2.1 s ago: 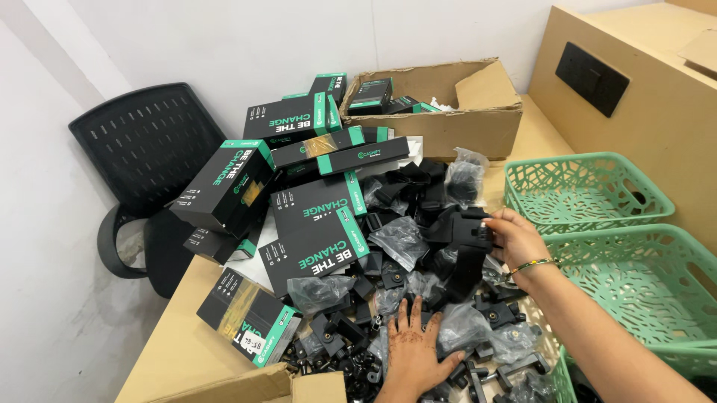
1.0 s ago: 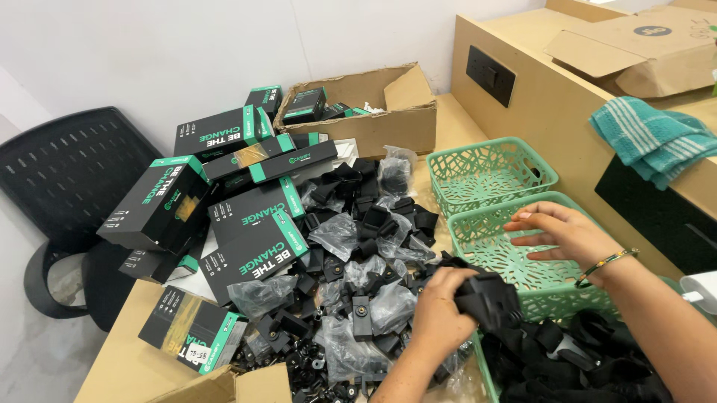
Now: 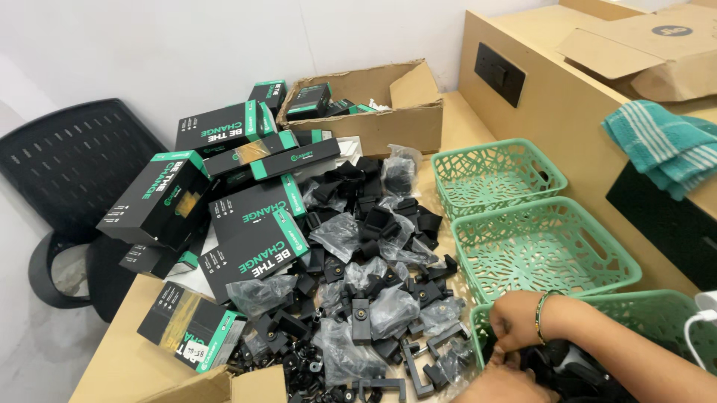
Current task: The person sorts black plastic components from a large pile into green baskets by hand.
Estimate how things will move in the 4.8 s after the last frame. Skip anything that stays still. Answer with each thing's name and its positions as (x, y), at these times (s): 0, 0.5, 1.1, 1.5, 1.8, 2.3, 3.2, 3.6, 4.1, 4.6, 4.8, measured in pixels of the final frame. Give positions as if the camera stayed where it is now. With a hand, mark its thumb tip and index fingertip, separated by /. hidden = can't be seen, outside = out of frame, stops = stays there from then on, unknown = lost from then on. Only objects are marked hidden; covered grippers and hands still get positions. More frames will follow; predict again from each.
black head strap mount: hidden (381, 225) (371, 226) (377, 224) (402, 242) (436, 287) (581, 383) (566, 369) hidden hidden hidden
left hand: outside/(545, 389) (396, 333)/(368, 284) (392, 333)/(366, 285) (397, 334)/(367, 289) (387, 305)/(357, 263) (459, 313)/(401, 246) outside/(559, 370) outside/(557, 376) (388, 320)/(383, 288) (384, 337)/(380, 298) (384, 336)/(382, 298)
right hand: (504, 350)/(510, 337) (408, 246)/(414, 238) (388, 229)/(394, 231) (409, 203)/(406, 204) (439, 225)/(432, 225) (451, 251)/(447, 238) outside/(634, 359) (609, 387)/(586, 344) (424, 285)/(430, 272) (364, 262)/(364, 243) (359, 255)/(365, 246)

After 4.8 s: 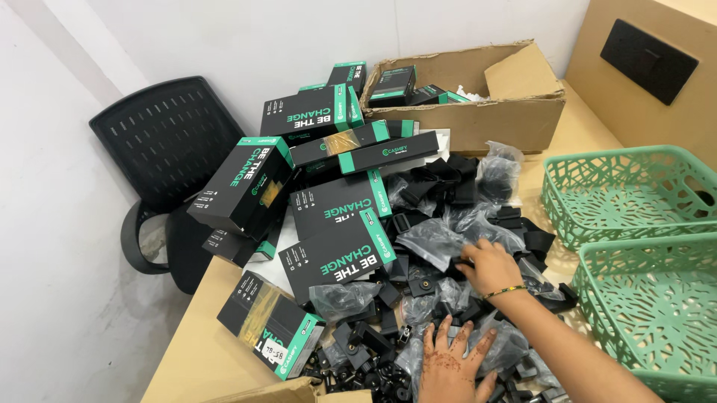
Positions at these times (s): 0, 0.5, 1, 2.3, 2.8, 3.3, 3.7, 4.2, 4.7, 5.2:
black head strap mount: (459, 266) (506, 256) (591, 317) outside hidden hidden hidden hidden hidden hidden
black head strap mount: (527, 235) (527, 235) (527, 235) (527, 235) (527, 235) (506, 223) (506, 224) (512, 225) (544, 255) (616, 341)
left hand: (493, 377)/(493, 329) (499, 388)/(493, 338) (523, 345)/(485, 287) outside (521, 343)/(504, 306) (495, 355)/(480, 315) (496, 355)/(479, 316) (502, 360)/(485, 316) (548, 353)/(455, 270) outside/(598, 323)
right hand: (460, 269)/(467, 259) (534, 217)/(524, 222) (637, 245)/(623, 246) outside (621, 356)/(624, 341) (520, 253)/(515, 228) (529, 255)/(522, 220) (522, 208)/(531, 204) (612, 234)/(582, 229) (673, 308)/(650, 284)

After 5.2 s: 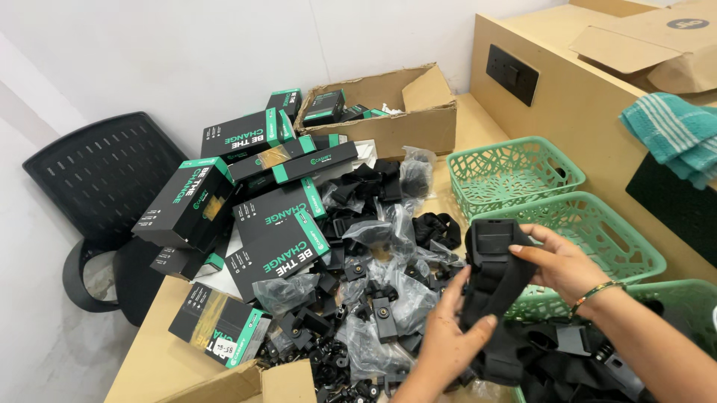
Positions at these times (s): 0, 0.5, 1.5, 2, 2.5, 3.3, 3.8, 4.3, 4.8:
black head strap mount: (493, 285) (568, 353) (524, 336) hidden hidden hidden hidden hidden hidden
black head strap mount: (437, 231) (437, 231) (437, 231) (425, 231) (425, 232) (439, 257) (505, 288) (599, 332) (582, 339)
left hand: (492, 321)/(467, 268) outside/(557, 389) (519, 378)/(511, 356) (410, 320)/(397, 287) (406, 319)/(395, 287) (430, 314)/(377, 257) (477, 326)/(471, 273) (572, 371)/(571, 306) (555, 346)/(554, 333)
right hand: (516, 249)/(505, 236) (558, 341)/(545, 316) (550, 359)/(568, 339) (435, 230)/(440, 226) (428, 241)/(431, 233) (454, 210)/(444, 205) (504, 234)/(504, 244) (599, 310)/(625, 290) (602, 340)/(616, 314)

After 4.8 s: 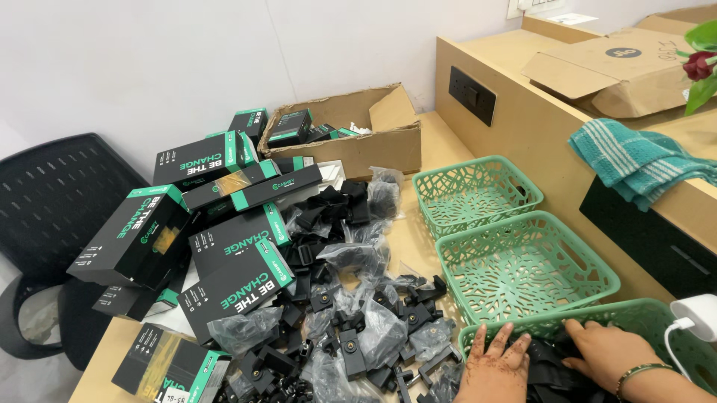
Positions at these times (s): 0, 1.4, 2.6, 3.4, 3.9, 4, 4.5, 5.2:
black head strap mount: (549, 364) (557, 394) hidden hidden hidden hidden hidden hidden
black head strap mount: hidden hidden (303, 223) (296, 217) (314, 246) (320, 254) (349, 297) (567, 373)
left hand: (524, 371)/(522, 357) outside/(558, 401) (273, 394)/(281, 338) (309, 367)/(320, 346) (285, 401)/(301, 336) (282, 402)/(298, 338) (361, 348)/(327, 256) outside/(535, 365)
right hand: (568, 362)/(580, 334) (553, 383)/(553, 343) (329, 307)/(338, 289) (312, 238)/(292, 217) (326, 253)/(333, 245) (340, 253)/(344, 249) (399, 257)/(378, 256) (596, 346)/(603, 331)

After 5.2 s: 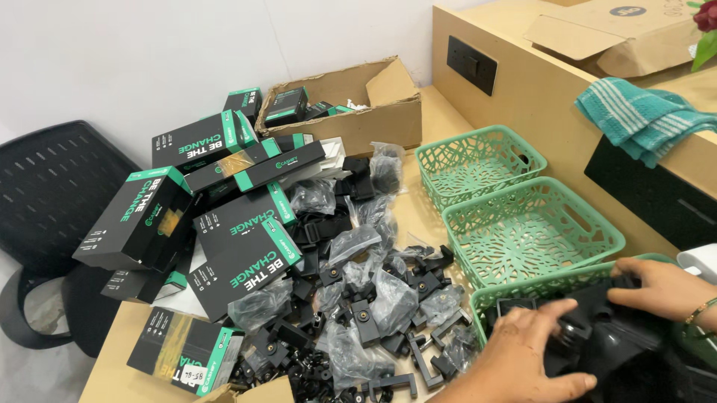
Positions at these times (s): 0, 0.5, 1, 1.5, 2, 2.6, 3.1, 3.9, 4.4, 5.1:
black head strap mount: (588, 319) (594, 327) (561, 331) hidden hidden hidden hidden hidden hidden hidden
black head strap mount: (323, 229) (323, 229) (323, 229) (323, 229) (325, 221) (327, 222) (325, 212) (523, 285) (522, 323) (515, 322)
left hand: (576, 385)/(560, 311) outside/(641, 389) outside/(623, 398) (406, 296)/(400, 292) (318, 240)/(315, 223) (319, 242)/(318, 232) (327, 201)/(322, 200) (513, 331)/(506, 323) (559, 385)/(551, 378) (531, 377)/(537, 372)
right hand: (610, 296)/(616, 282) (626, 309)/(619, 304) (559, 315)/(567, 293) (394, 262)/(401, 242) (358, 310)/(379, 270) (360, 310)/(381, 270) (358, 308)/(377, 267) (540, 235)/(508, 224) (522, 348)/(499, 283) (495, 340)/(482, 281)

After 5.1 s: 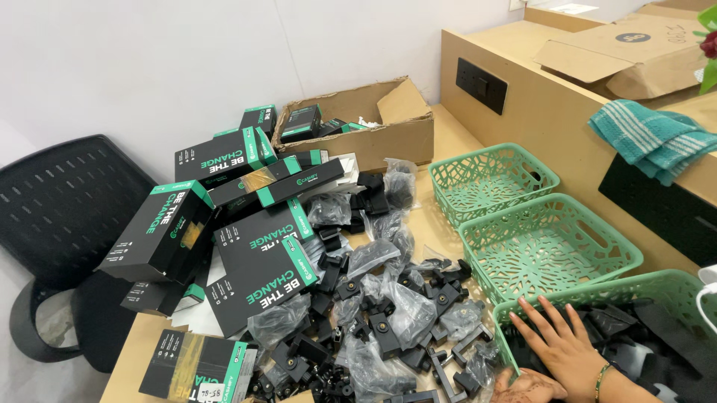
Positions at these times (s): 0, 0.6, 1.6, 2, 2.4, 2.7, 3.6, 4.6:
black head strap mount: (372, 193) (372, 193) (366, 191) (380, 184) (412, 208) (448, 237) (564, 336) hidden
left hand: outside/(558, 399) (393, 300)/(382, 273) (391, 308)/(384, 295) (385, 300)/(377, 284) (387, 285)/(377, 282) (434, 288)/(419, 260) (558, 396)/(569, 385) (378, 304)/(381, 286)
right hand: (516, 365)/(501, 304) (423, 259)/(416, 243) (378, 221)/(375, 207) (396, 182)/(390, 179) (424, 184)/(419, 174) (464, 206)/(457, 190) (591, 360)/(612, 318) (367, 216)/(372, 208)

